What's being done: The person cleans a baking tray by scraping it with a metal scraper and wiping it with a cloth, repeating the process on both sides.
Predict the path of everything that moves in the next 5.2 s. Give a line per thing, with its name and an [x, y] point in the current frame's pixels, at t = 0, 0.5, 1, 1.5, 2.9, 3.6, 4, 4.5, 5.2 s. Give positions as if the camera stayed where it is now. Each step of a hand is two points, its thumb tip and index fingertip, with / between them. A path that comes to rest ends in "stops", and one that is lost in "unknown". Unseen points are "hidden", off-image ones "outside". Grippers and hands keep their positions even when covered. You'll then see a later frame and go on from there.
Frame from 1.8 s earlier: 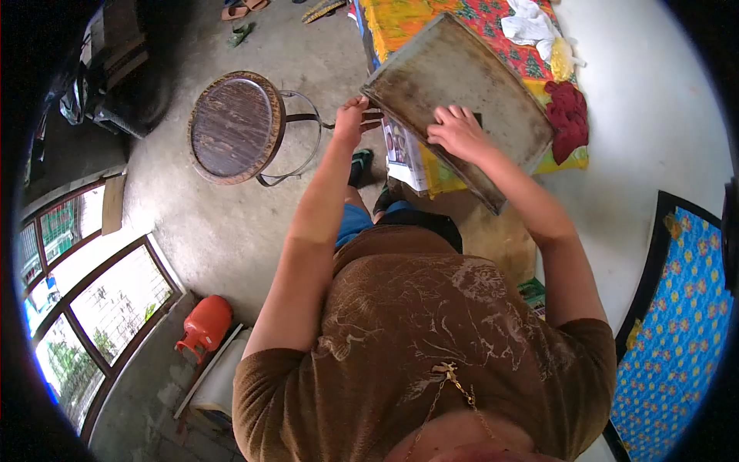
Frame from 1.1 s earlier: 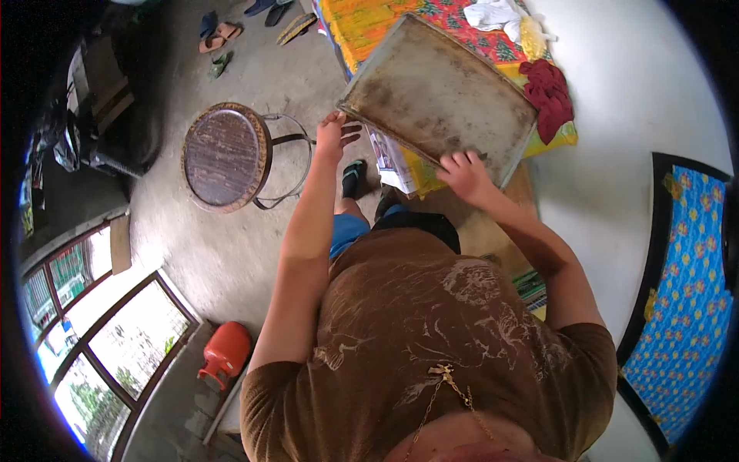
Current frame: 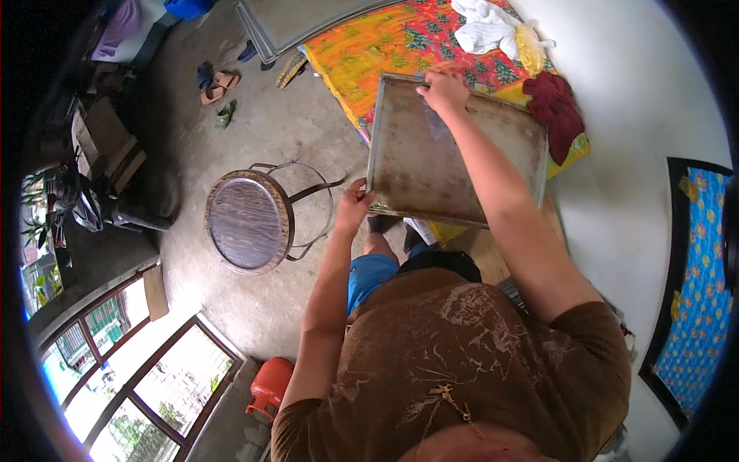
stained metal baking tray: [457, 152] [455, 151] [459, 152] [461, 159] [460, 159] [460, 158] [462, 158] [462, 159] [486, 170]
flat metal scraper: [436, 118] [406, 129] [421, 170] [482, 187] [526, 186] [537, 139] [515, 186] [576, 221] [578, 263]
left hand: [373, 193]/[369, 180] [374, 192]/[368, 180] [374, 194]/[369, 180] [374, 193]/[369, 180] [374, 192]/[367, 179] [374, 192]/[367, 181] [374, 192]/[368, 182] [373, 193]/[364, 183] [401, 215]/[418, 201]
right hand: [419, 88]/[429, 82] [392, 117]/[395, 105] [399, 150]/[402, 137] [451, 159]/[453, 146] [479, 145]/[480, 136] [479, 108]/[478, 97] [458, 178]/[456, 166] [521, 172]/[527, 161] [575, 225]/[567, 221]

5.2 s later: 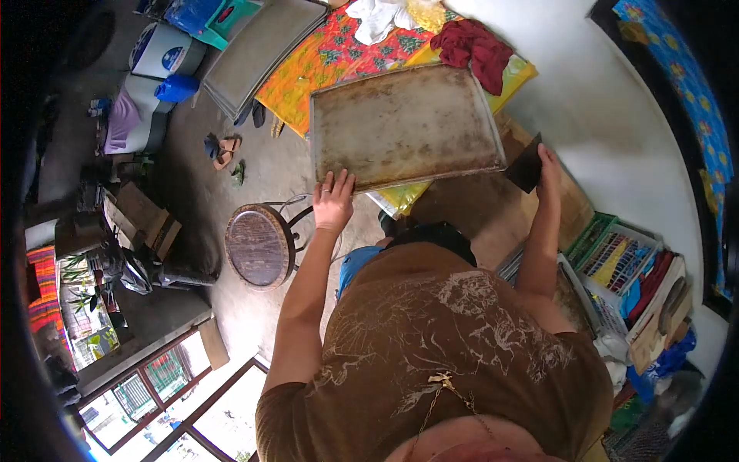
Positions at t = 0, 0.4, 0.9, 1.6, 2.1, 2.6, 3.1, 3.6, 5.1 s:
stained metal baking tray: [405, 127] [380, 79] [360, 58] [367, 67] [367, 59] [387, 96] [393, 128] [383, 129] [387, 131]
flat metal scraper: [525, 166] [513, 139] [460, 109] [483, 77] [441, 100] [441, 100] hidden hidden hidden
dark red cloth: [475, 51] [475, 51] [475, 51] [475, 51] [484, 53] [501, 23] [492, 41] [454, 91] [446, 161]
left hand: [344, 193]/[351, 176] [278, 120]/[274, 109] [270, 77]/[257, 79] [278, 99]/[266, 96] [274, 89]/[262, 89] [312, 169]/[309, 160] [366, 204]/[365, 194] [337, 193]/[319, 187] [332, 183]/[327, 187]
right hand: [541, 144]/[536, 146] [532, 129]/[533, 124] [481, 104]/[483, 101] [503, 79]/[509, 75] [471, 56]/[482, 31] [516, 14]/[521, 6] [511, 7]/[500, 4] [426, 70]/[450, 55] [432, 171]/[427, 149]

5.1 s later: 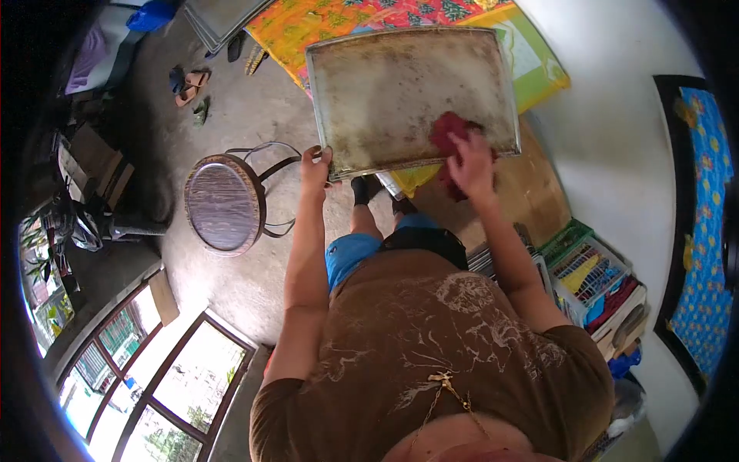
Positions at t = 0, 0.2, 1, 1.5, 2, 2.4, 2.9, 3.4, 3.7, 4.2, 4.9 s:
stained metal baking tray: [412, 100] [414, 99] [420, 106] [411, 97] [411, 96] [411, 95] [413, 95] [418, 91] [419, 92] [409, 90] [428, 95]
dark red cloth: [457, 144] [527, 155] [457, 118] [457, 97] [359, 53] [345, 158] [541, 138] [365, 95] [365, 51] [513, 73] [510, 177]
left hand: [331, 147]/[321, 149] [328, 148]/[311, 147] [454, 150]/[451, 126] [336, 168]/[318, 148] [324, 172]/[322, 155] [312, 165]/[323, 160] [316, 149]/[304, 142] [318, 129]/[318, 136] [329, 129]/[319, 137] [330, 128]/[312, 132] [358, 181]/[369, 148]
right hand: [451, 157]/[452, 134] [536, 143]/[544, 131] [472, 90]/[474, 83] [469, 57]/[470, 50] [338, 62]/[351, 34] [361, 180]/[344, 167] [540, 118]/[555, 95] [316, 116]/[312, 98] [322, 62]/[319, 43] [496, 59]/[508, 48] [533, 161]/[526, 161]

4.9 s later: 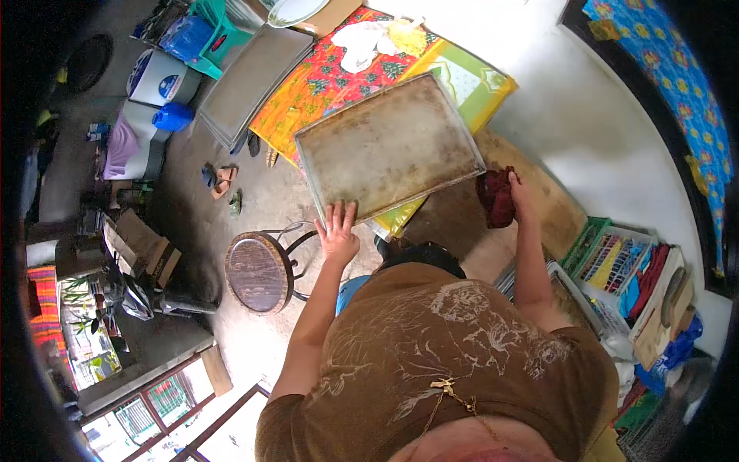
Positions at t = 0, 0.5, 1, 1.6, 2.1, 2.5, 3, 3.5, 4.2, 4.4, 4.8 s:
stained metal baking tray: [389, 148] [384, 136] [315, 115] [350, 157] [353, 161] [352, 163] [341, 158] stops
flat metal scraper: hidden hidden [428, 123] [428, 123] [430, 123] [447, 118] [358, 122] [325, 111] [308, 106] [319, 94] [293, 132]
dark red cloth: [497, 196] [498, 175] [517, 93] [461, 64] [462, 70] stops
left hand: [351, 232]/[350, 203] [321, 206]/[326, 190] [231, 137]/[229, 139] [281, 180]/[281, 185] [270, 214]/[272, 216] [324, 231]/[327, 226] [318, 220]/[298, 218] [320, 223]/[293, 217] stops
right hand: [510, 172]/[508, 176] [518, 144]/[492, 144] [559, 66]/[550, 55] [438, 87]/[450, 69] [436, 123]/[456, 109] [463, 105]/[466, 96] [359, 110]/[362, 99] [329, 107]/[330, 98] [320, 103]/[318, 96] [326, 92]/[328, 84] [299, 136]/[298, 128]

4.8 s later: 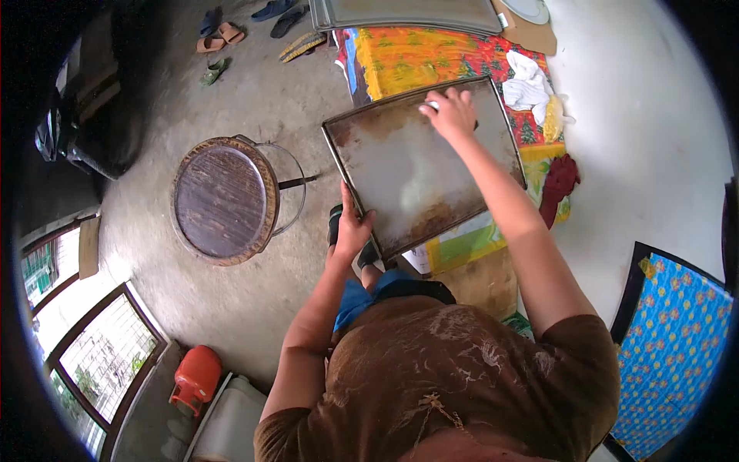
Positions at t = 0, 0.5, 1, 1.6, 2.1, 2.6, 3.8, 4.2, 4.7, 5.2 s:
stained metal baking tray: [423, 163] [435, 158] [427, 160] [429, 158] [436, 150] [427, 151] [426, 158] stops
flat metal scraper: [445, 113] [368, 155] [489, 161] [437, 216] [420, 187] [508, 177] [520, 154] [528, 148] [525, 133] [433, 117]
left hand: [372, 211]/[339, 181] [370, 215]/[341, 185] [370, 206]/[343, 172] [373, 229]/[365, 205] [356, 192]/[364, 189] [369, 220]/[359, 192] [374, 217]/[347, 180] stops
right hand: [425, 109]/[431, 99] [344, 151]/[344, 141] [476, 148]/[486, 145] [419, 222]/[418, 213] [397, 197]/[396, 189] [497, 162]/[510, 159] [512, 153]/[526, 139] [521, 149]/[531, 138] [516, 128]/[529, 122] [423, 123]/[430, 108]

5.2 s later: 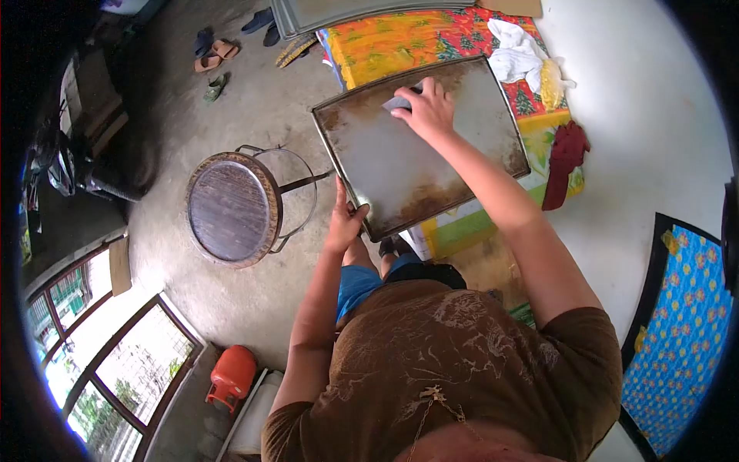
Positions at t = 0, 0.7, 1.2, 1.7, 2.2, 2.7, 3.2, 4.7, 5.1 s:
stained metal baking tray: [420, 144] [417, 149] [418, 148] [415, 143] [418, 143] [419, 145] [417, 146] [440, 154] [442, 156]
flat metal scraper: [402, 103] [398, 126] [479, 117] [502, 120] [511, 114] [457, 132] [439, 84] [456, 162] [523, 184]
left hand: [365, 207]/[334, 176] [356, 202]/[338, 180] [357, 206]/[337, 179] [353, 204]/[334, 178] [354, 204]/[334, 179] [356, 204]/[336, 178] [355, 204]/[335, 178] [354, 201]/[342, 183] [335, 216]/[332, 212]
right hand: [400, 110]/[404, 94] [391, 130]/[395, 111] [473, 115]/[486, 103] [497, 122]/[508, 111] [502, 115]/[516, 107] [451, 141]/[460, 124] [432, 86]/[443, 71] [444, 168]/[456, 154] [522, 179]/[535, 169]

